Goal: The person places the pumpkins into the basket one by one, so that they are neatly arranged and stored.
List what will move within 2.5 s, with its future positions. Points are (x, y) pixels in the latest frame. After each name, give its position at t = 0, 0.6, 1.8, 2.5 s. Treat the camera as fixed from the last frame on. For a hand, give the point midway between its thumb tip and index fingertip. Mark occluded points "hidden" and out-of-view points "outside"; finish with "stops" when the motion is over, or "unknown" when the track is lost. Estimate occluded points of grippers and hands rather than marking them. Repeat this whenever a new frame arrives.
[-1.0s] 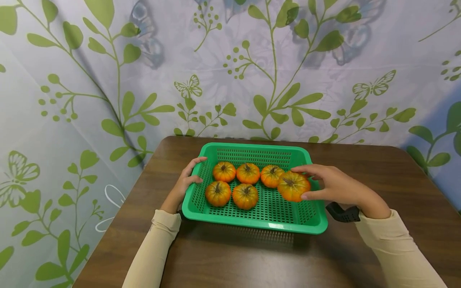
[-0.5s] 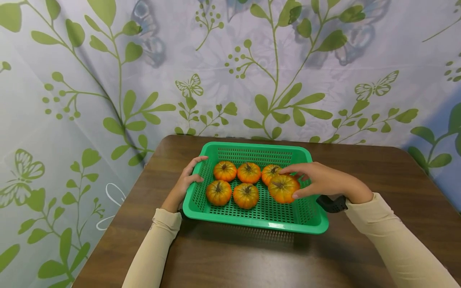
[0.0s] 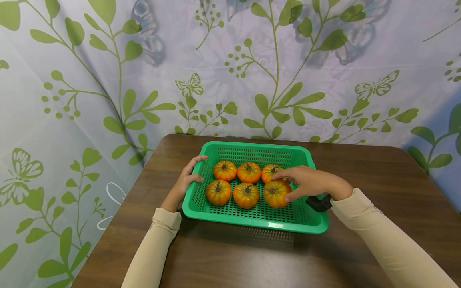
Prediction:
right hand: (280, 191) (277, 196) (279, 191) (324, 163)

